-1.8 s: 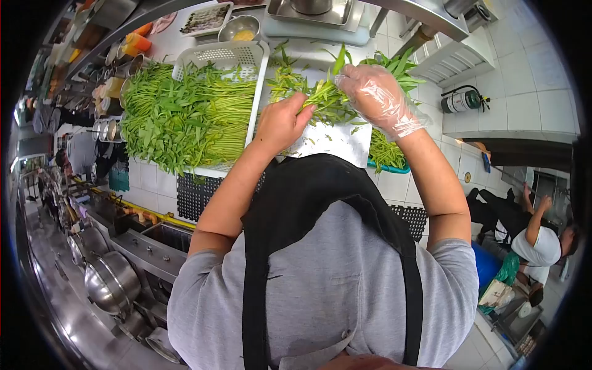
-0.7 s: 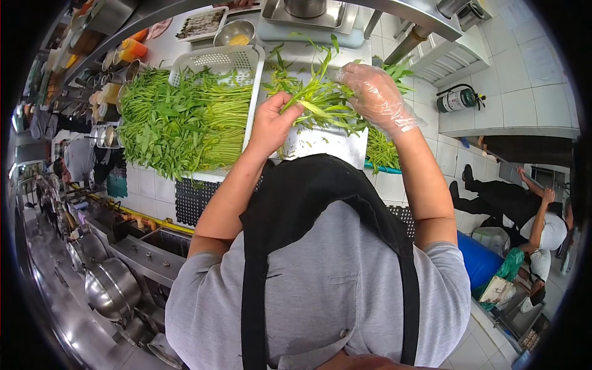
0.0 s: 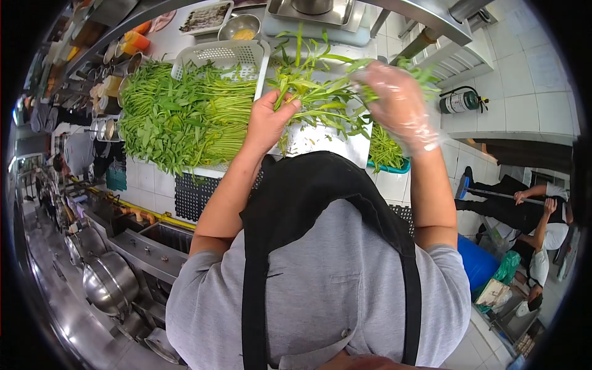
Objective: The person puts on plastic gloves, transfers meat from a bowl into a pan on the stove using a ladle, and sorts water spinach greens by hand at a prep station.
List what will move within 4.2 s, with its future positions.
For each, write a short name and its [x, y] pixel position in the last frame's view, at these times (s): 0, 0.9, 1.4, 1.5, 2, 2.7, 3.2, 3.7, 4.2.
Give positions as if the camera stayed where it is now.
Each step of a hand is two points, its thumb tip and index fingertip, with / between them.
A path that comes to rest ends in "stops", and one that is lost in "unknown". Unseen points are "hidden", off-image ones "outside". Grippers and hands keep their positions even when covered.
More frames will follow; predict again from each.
bunch of water spinach stems: [310, 91] [297, 92] [312, 95] [310, 98] [301, 94] [309, 96] [289, 89] [314, 85] [282, 79]
handful of water spinach leaves: [405, 81] [395, 91] [395, 79] [389, 81] [375, 100] [383, 102] [386, 102] [391, 97] [424, 102]
left hand: [297, 103]/[295, 102] [281, 101]/[281, 99] [302, 102]/[302, 102] [302, 104]/[303, 104] [293, 105]/[295, 103] [303, 111]/[307, 102] [281, 101]/[283, 96] [315, 102]/[316, 97] [273, 87]/[281, 97]
right hand: [368, 85]/[362, 73] [416, 66]/[413, 60] [355, 99]/[348, 91] [352, 103]/[343, 93] [376, 76]/[377, 72] [349, 116]/[339, 101] [401, 77]/[397, 76] [348, 116]/[337, 102] [438, 74]/[436, 72]

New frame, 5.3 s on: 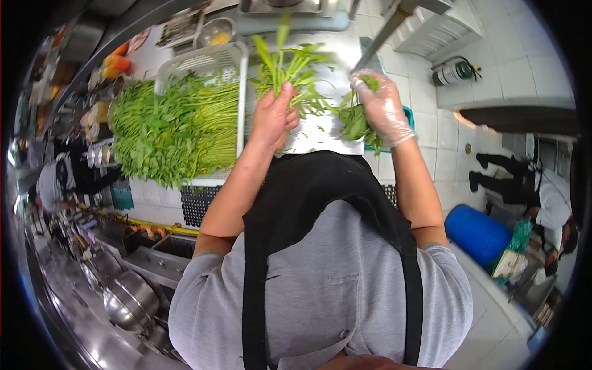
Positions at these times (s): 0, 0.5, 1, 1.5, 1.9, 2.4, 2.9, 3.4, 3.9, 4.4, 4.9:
bunch of water spinach stems: [283, 70] [413, 105] hidden hidden hidden hidden hidden hidden hidden hidden hidden
handful of water spinach leaves: [359, 111] [475, 183] [422, 140] [262, 146] [136, 146] [107, 115] hidden hidden hidden hidden hidden
left hand: [288, 85]/[297, 95] [411, 112]/[400, 107] [431, 109]/[435, 97] [280, 136]/[282, 111] [139, 159]/[132, 144] [134, 112]/[122, 91] [145, 111]/[136, 92] [135, 82]/[132, 74] [171, 68]/[175, 66] [109, 107]/[109, 103] [108, 129]/[105, 125]
right hand: [354, 83]/[355, 81] [500, 169]/[499, 162] [424, 124]/[423, 113] [242, 118]/[227, 93] [207, 114]/[205, 82] [238, 104]/[235, 89] [239, 102]/[233, 87] [240, 105]/[237, 90] [239, 105]/[236, 90] [239, 104]/[234, 90] [222, 100]/[219, 86]

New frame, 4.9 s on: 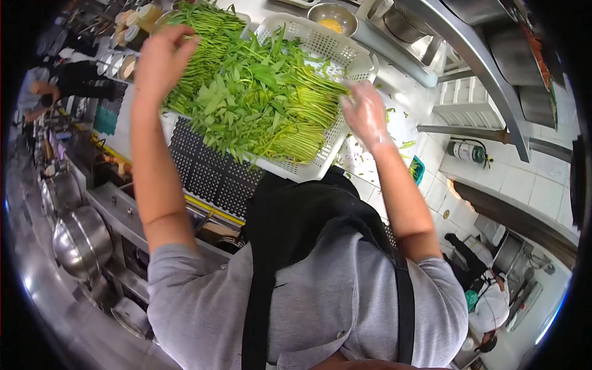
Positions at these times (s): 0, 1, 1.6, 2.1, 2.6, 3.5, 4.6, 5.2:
white perforated plastic basket: [301, 97] [301, 97] [301, 97] [301, 97] [301, 97] [310, 97] stops
large bunch of water spinach: hidden [292, 73] [300, 61] [299, 61] [373, 61] [397, 119] [404, 135] [409, 133]
left hand: [195, 38]/[191, 30] [318, 129]/[319, 105] [317, 125]/[319, 110] [334, 117]/[336, 103] [331, 103]/[319, 89] [349, 124]/[342, 113] [369, 142]/[367, 140] [374, 148]/[375, 147]
right hand: [345, 99]/[347, 83] [328, 110]/[333, 99] [339, 86]/[337, 75] [337, 89]/[338, 86] [433, 130]/[430, 111] [387, 164]/[389, 155] [385, 161]/[382, 161] [377, 141]/[369, 144]

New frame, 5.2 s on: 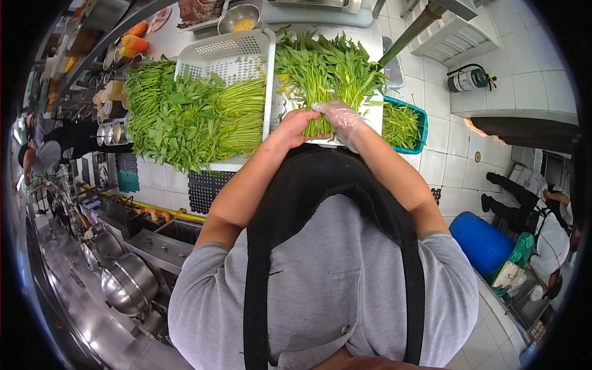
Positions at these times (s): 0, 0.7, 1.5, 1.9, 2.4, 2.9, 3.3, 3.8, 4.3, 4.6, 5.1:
large bunch of water spinach: [350, 79] [348, 78] [336, 93] stops
small bunch of water spinach: [313, 81] [295, 52] [324, 72] [339, 63] [336, 68] [339, 77] [342, 91] [330, 70] [329, 63] [331, 60] [310, 53]
handful of water spinach leaves: hidden hidden hidden hidden hidden hidden hidden [428, 43] [385, 70] [403, 72] [428, 75]
left hand: [316, 111]/[320, 109] [274, 83]/[288, 101] [310, 99]/[310, 101] [308, 91]/[304, 98] [309, 92]/[300, 99] [302, 96]/[290, 99] [315, 101]/[298, 101] [297, 96]/[287, 97] [299, 88]/[286, 94] [307, 89]/[299, 101] [287, 82]/[294, 80]
right hand: [315, 102]/[316, 109] [335, 104]/[336, 106] [356, 120]/[367, 115] [396, 61]/[395, 49] [364, 86]/[358, 76] [428, 40]/[422, 40] [363, 85]/[354, 74] [430, 34]/[425, 23] [366, 93]/[360, 83] [355, 92]/[354, 82] [427, 67]/[425, 67]

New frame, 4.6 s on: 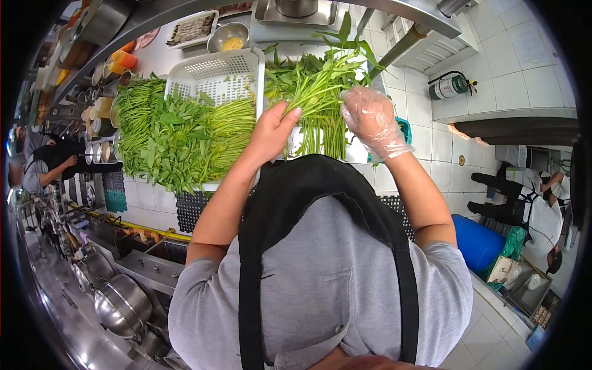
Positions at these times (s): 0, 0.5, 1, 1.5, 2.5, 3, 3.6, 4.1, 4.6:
small bunch of water spinach: [322, 81] [302, 75] [316, 84] [311, 78] [337, 88] [317, 78] [323, 96] [318, 100] [325, 98]
handful of water spinach leaves: [390, 90] [413, 91] [387, 91] [354, 94] hidden hidden [391, 74] [367, 93] [414, 88]
left hand: [300, 110]/[292, 122] [281, 104]/[287, 102] [288, 109]/[287, 105] [289, 110]/[287, 111] [311, 105]/[310, 102] [303, 101]/[308, 104] [307, 114]/[301, 103] [298, 115]/[296, 101] [295, 108]/[290, 100]
right hand: [345, 111]/[344, 102] [412, 83]/[410, 84] [352, 95]/[350, 88] [334, 109]/[333, 101] [350, 106]/[345, 83] [353, 122]/[344, 102] [362, 102]/[353, 87] [347, 112]/[339, 100] [426, 59]/[434, 55]

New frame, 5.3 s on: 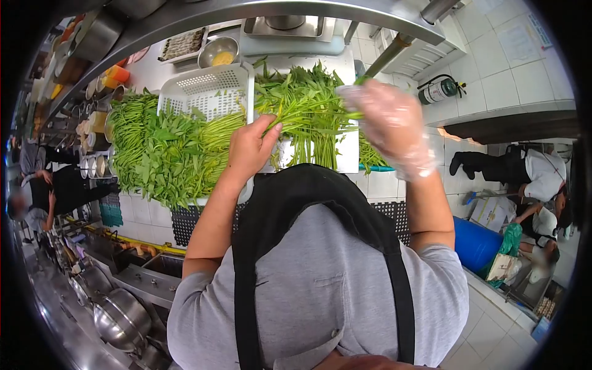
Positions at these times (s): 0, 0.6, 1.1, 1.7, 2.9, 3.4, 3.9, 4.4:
large bunch of water spinach: [313, 120] [313, 120] [313, 120] [313, 120] [313, 120] [313, 120] [320, 111] [325, 109]
small bunch of water spinach: [307, 113] [283, 104] [292, 102] [308, 104] [397, 138] hidden hidden hidden
handful of water spinach leaves: [372, 106] [393, 97] [361, 112] [359, 107] [446, 158] [396, 150] hidden hidden
small bunch of water spinach: hidden hidden hidden hidden hidden hidden [286, 105] [288, 87]
left hand: [280, 126]/[275, 120] [269, 127]/[272, 121] [286, 128]/[283, 119] [301, 126]/[296, 128] [394, 118]/[382, 109] [299, 136]/[287, 139] [287, 144]/[281, 139] [285, 124]/[287, 121]
right hand: [363, 109]/[347, 90] [402, 67]/[397, 65] [338, 118]/[329, 100] [334, 109]/[332, 103] [457, 130]/[453, 129] [390, 120]/[384, 126] [311, 141]/[314, 135] [306, 141]/[312, 138]

